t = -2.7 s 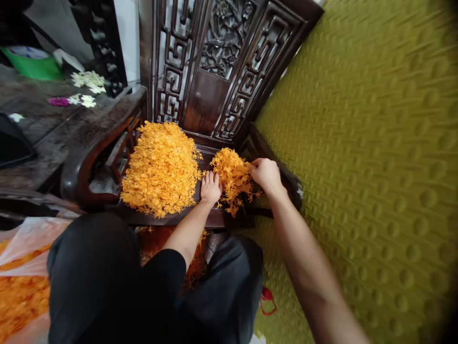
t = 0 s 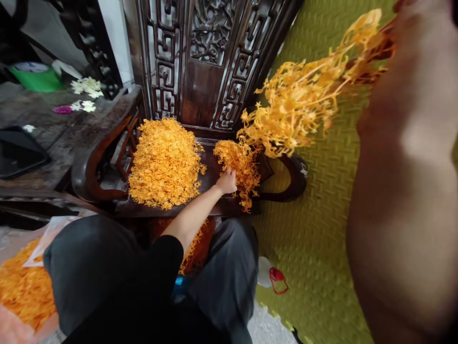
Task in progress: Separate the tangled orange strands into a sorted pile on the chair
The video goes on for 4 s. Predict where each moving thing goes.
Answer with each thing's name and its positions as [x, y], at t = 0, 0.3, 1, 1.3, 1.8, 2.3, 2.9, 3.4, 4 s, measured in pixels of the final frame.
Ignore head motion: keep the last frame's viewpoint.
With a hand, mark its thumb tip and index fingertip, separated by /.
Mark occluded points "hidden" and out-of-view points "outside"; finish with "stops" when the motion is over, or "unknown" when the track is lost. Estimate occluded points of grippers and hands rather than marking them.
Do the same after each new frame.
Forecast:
orange branching sprig: hidden [291, 131] [226, 165] [183, 151] [125, 188] [143, 166] [143, 190] [155, 185] [154, 182]
orange branching sprig: hidden [304, 117] [248, 146] [228, 188] [317, 199] [292, 178] [245, 168] [246, 157] [246, 157]
left hand: [233, 186]/[235, 171] [223, 175]/[227, 171] [231, 143]/[239, 137] [194, 106]/[201, 118] [176, 166]/[154, 174] [160, 155]/[165, 155] [157, 172]/[156, 169] [165, 177]/[167, 166] [152, 173]/[147, 151]

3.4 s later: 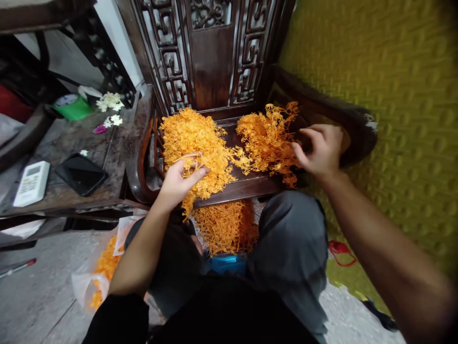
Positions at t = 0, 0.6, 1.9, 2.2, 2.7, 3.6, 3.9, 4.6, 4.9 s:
orange branching sprig: [197, 180] [197, 176] [194, 206] [181, 223] [200, 203] [220, 211] [216, 177] [265, 188] [244, 175]
left hand: [206, 169]/[203, 158] [194, 168]/[181, 148] [216, 183]/[206, 195] [189, 193]/[185, 204] [191, 170]/[188, 186] [204, 167]/[208, 179] [218, 157]/[212, 158] [248, 127]/[231, 150] [232, 133]/[231, 148]
right hand: [293, 146]/[298, 129] [213, 144]/[218, 143] [212, 158]/[229, 151] [232, 90]/[240, 109] [210, 116]/[210, 123] [204, 148]/[212, 157] [213, 150]/[224, 160] [287, 86]/[277, 118] [274, 122]/[260, 129]

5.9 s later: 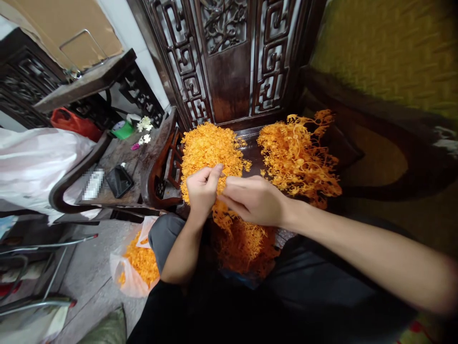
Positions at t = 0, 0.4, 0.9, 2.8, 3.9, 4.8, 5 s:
orange branching sprig: [225, 210] [204, 184] [217, 196] [223, 189] [205, 166] [145, 164] [174, 167]
left hand: [216, 160]/[218, 174] [169, 150]/[185, 167] [187, 155]/[198, 169] [229, 184]/[224, 183] [199, 164]/[191, 168] [131, 177]/[128, 191] [164, 175]/[158, 184]
right hand: [220, 206]/[228, 213] [233, 177]/[230, 185] [218, 198]/[215, 182] [311, 107]/[306, 110] [228, 172]/[236, 180] [260, 146]/[271, 149] [237, 148]/[237, 142]

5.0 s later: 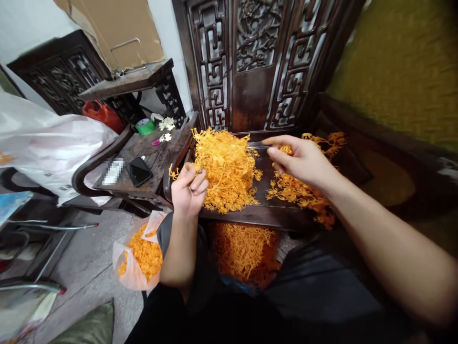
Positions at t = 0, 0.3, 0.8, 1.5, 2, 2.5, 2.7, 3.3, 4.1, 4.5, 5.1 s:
orange branching sprig: [208, 161] [242, 176] [247, 169] [234, 178] [231, 180] [227, 184] [227, 184] [226, 183] [206, 171] [218, 178] [224, 180]
left hand: [197, 166]/[190, 174] [219, 174]/[212, 174] [227, 176]/[215, 176] [222, 162]/[217, 161] [229, 166]/[220, 171] [230, 173]/[222, 175] [231, 172]/[222, 175] [229, 168]/[220, 168] [194, 155]/[189, 163] [210, 163]/[203, 170] [227, 165]/[221, 172]
right hand: [263, 153]/[261, 148] [266, 138]/[255, 135] [283, 106]/[265, 125] [245, 143]/[245, 160] [226, 168]/[223, 168] unknown

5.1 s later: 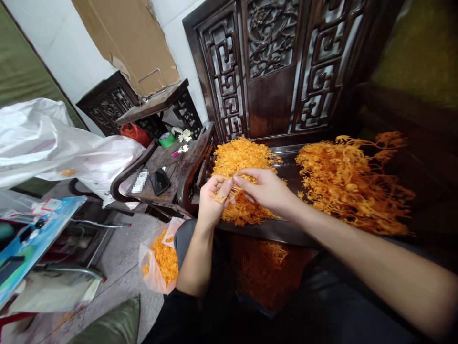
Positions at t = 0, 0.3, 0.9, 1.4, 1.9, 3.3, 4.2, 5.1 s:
orange branching sprig: [233, 194] [237, 192] [238, 205] [204, 195] [250, 266] [208, 189] [214, 189] [219, 191]
left hand: [233, 179]/[230, 185] [240, 184]/[231, 188] [239, 195]/[232, 198] [185, 174]/[185, 179] [265, 262]/[251, 239] [223, 187]/[219, 188] [229, 180]/[226, 188] [226, 178]/[223, 190]
right hand: [232, 177]/[232, 181] [239, 169]/[243, 173] [236, 172]/[240, 174] [237, 195]/[243, 203] [227, 192]/[235, 200] [236, 179]/[242, 185] [233, 188]/[236, 164] [244, 186]/[246, 187]

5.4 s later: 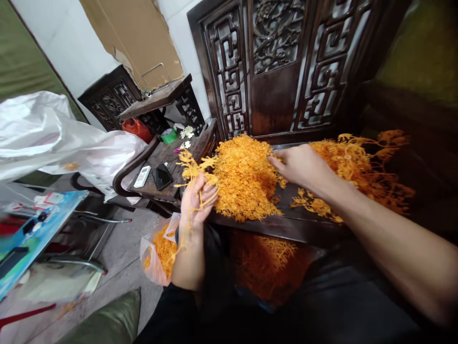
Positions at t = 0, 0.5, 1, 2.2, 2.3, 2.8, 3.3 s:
orange branching sprig: [197, 180] [220, 189] [196, 183] [235, 193] [235, 196] [234, 197] [231, 192]
left hand: [207, 170]/[205, 185] [228, 173]/[228, 182] [217, 174]/[211, 184] [241, 177]/[242, 188] [244, 177]/[245, 188] [241, 178]/[243, 187] [237, 179]/[240, 187]
right hand: [267, 159]/[273, 167] [239, 179]/[234, 173] [274, 148]/[274, 149] [263, 167]/[261, 158] [254, 175]/[254, 165] [246, 174]/[254, 180] [280, 140]/[276, 159]

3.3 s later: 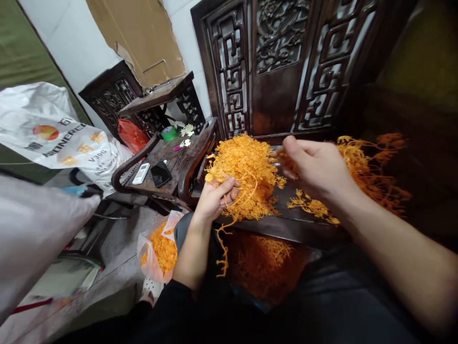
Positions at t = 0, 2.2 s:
left hand: [235, 178]/[238, 186] [234, 186]/[226, 197]
right hand: [279, 140]/[274, 159] [260, 156]/[264, 156]

